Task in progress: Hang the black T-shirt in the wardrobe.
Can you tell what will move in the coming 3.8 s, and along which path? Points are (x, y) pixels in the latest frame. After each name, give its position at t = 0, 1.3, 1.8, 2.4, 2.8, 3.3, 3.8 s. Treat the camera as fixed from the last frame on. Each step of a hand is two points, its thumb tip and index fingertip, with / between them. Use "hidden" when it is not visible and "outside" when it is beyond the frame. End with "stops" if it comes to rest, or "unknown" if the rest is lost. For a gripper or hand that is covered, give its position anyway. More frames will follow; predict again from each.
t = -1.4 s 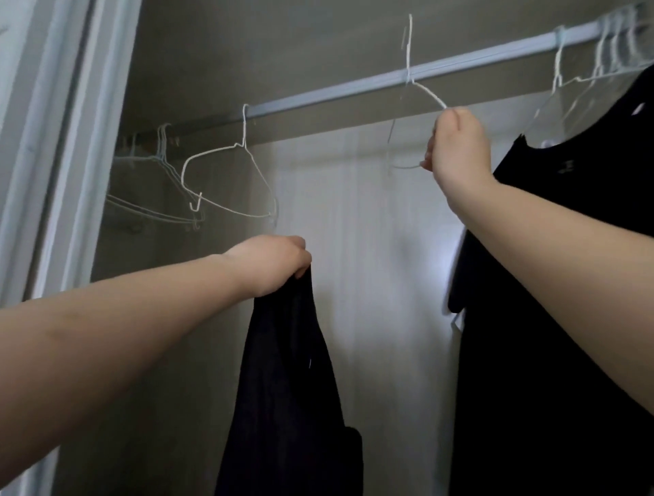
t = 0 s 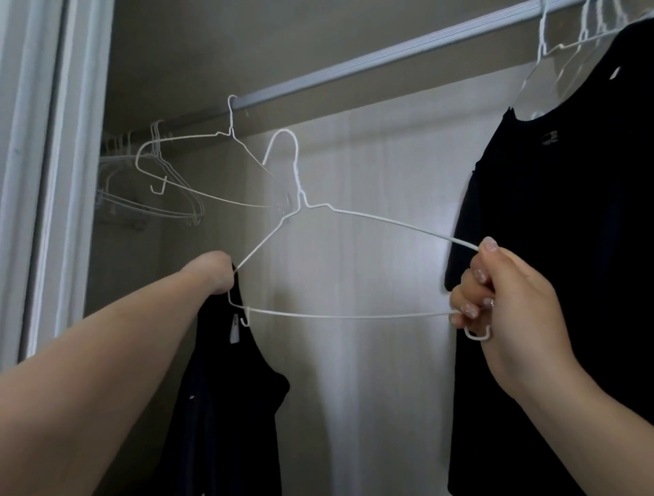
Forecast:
black T-shirt with white letters: (225, 404) (301, 417) (278, 441) (293, 456) (322, 446) (331, 432) (383, 352)
white wire hanger: (327, 256) (330, 288) (287, 310) (308, 317) (342, 298) (337, 289) (369, 212)
left hand: (223, 275)/(222, 278) (313, 241)/(304, 253) (269, 268)/(267, 281) (303, 284)/(295, 296) (283, 287)/(261, 288) (283, 286)/(262, 306) (348, 221)/(337, 223)
right hand: (481, 238)/(485, 285) (311, 437)/(311, 361) (364, 443)/(378, 437) (354, 369)/(347, 370) (415, 345)/(394, 341) (404, 340)/(393, 334) (443, 251)/(412, 241)

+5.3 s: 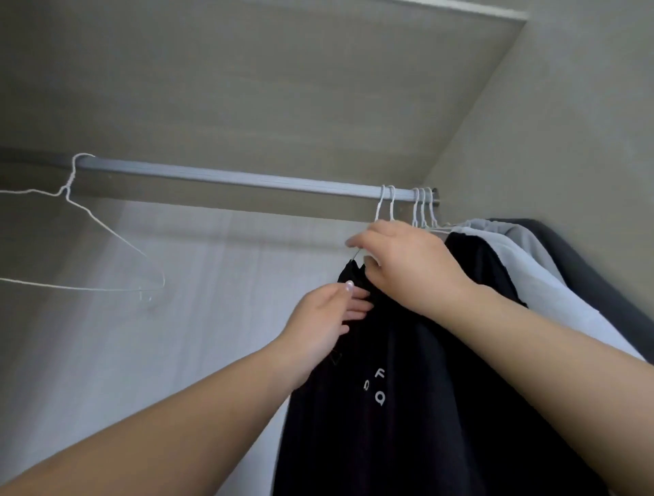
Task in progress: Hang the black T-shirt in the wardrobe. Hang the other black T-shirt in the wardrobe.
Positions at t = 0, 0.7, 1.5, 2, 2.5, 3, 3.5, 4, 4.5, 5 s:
black T-shirt with white letters: (373, 409) outside stops
left hand: (349, 281)/(373, 292) outside unknown
right hand: (369, 253)/(348, 236) outside unknown

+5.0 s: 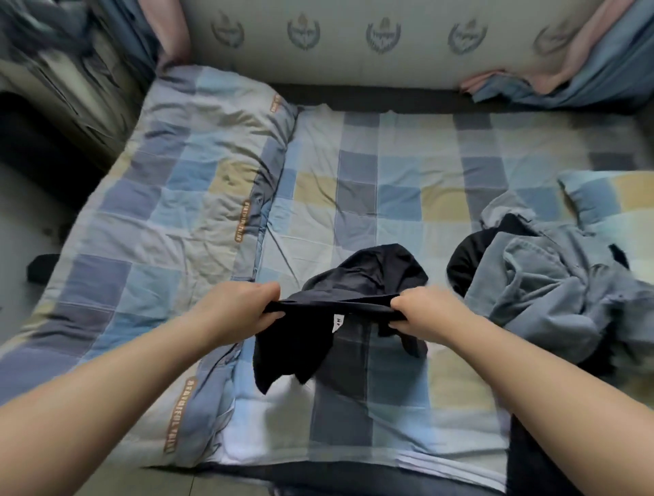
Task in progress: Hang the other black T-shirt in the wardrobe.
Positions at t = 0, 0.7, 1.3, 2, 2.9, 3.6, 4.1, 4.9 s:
black T-shirt with white tag: (337, 307) (478, 291) hidden hidden hidden hidden hidden hidden
left hand: (285, 308)/(270, 297) (301, 65)/(294, 26) unknown

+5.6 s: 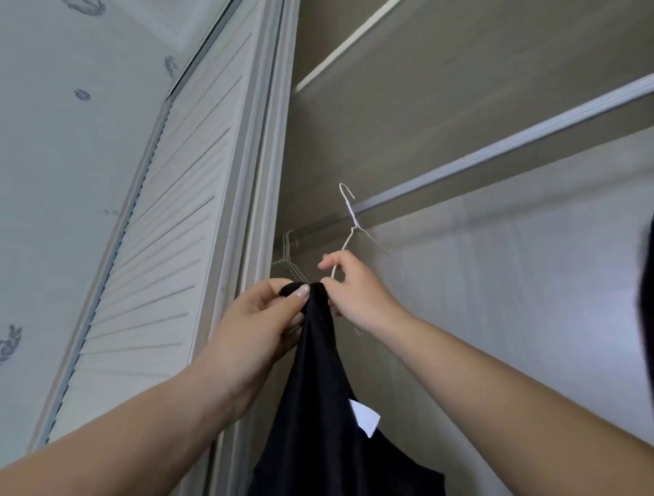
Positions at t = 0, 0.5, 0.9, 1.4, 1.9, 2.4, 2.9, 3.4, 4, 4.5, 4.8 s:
black T-shirt with white tag: (327, 424) outside hidden hidden hidden hidden hidden hidden hidden hidden hidden
white wire hanger: (355, 261) (384, 331) hidden hidden hidden hidden hidden hidden hidden hidden hidden
left hand: (309, 288)/(313, 299) (300, 397)/(312, 384) outside outside outside outside outside outside outside outside unknown
right hand: (321, 283)/(316, 271) (426, 389)/(373, 348) unknown

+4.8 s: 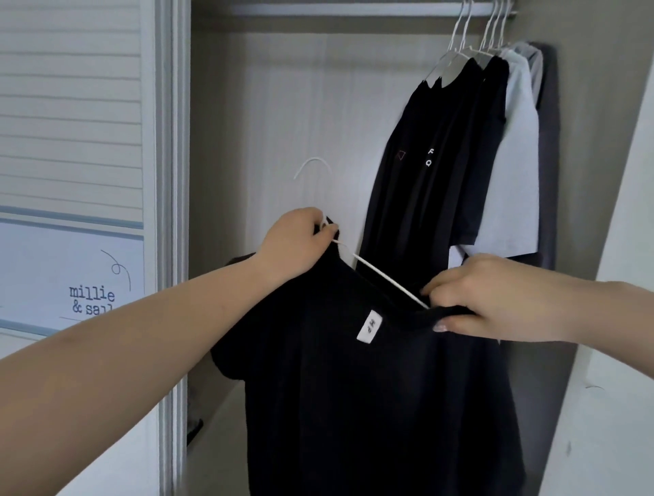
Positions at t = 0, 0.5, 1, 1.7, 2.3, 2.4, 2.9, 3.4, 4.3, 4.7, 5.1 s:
black T-shirt with white tag: (373, 389) (376, 387) (361, 388) (347, 297) (377, 183) (386, 173) (414, 152) (417, 157) hidden hidden hidden
white wire hanger: (349, 261) (369, 247) (359, 248) (352, 163) (391, 66) (401, 55) (436, 46) (431, 59) hidden hidden hidden
left hand: (333, 220)/(317, 236) (318, 235)/(297, 217) (299, 229)/(257, 206) (370, 206)/(341, 185) (408, 102)/(392, 94) (416, 93)/(401, 84) (442, 88)/(455, 74) (430, 103)/(437, 92) (113, 173)/(120, 165) unknown
right hand: (428, 324)/(441, 318) (427, 302)/(430, 298) (428, 300)/(410, 245) (388, 209)/(372, 197) (399, 91)/(387, 78) (406, 80)/(397, 66) (432, 51)/(432, 56) (439, 53)/(433, 59) (143, 171)/(136, 153) unknown

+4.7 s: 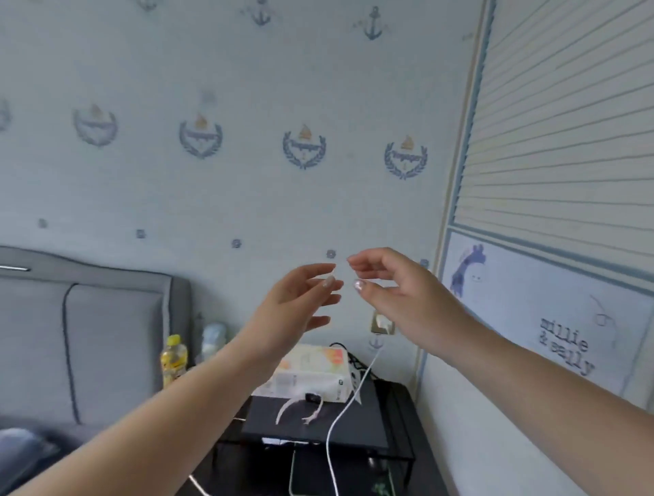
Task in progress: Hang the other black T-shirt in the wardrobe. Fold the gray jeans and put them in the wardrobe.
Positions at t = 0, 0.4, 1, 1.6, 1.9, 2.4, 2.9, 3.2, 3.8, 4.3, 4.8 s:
left hand: (330, 280)/(336, 268) (3, 449)/(11, 420) unknown
right hand: (350, 280)/(344, 262) (85, 394)/(71, 372) unknown

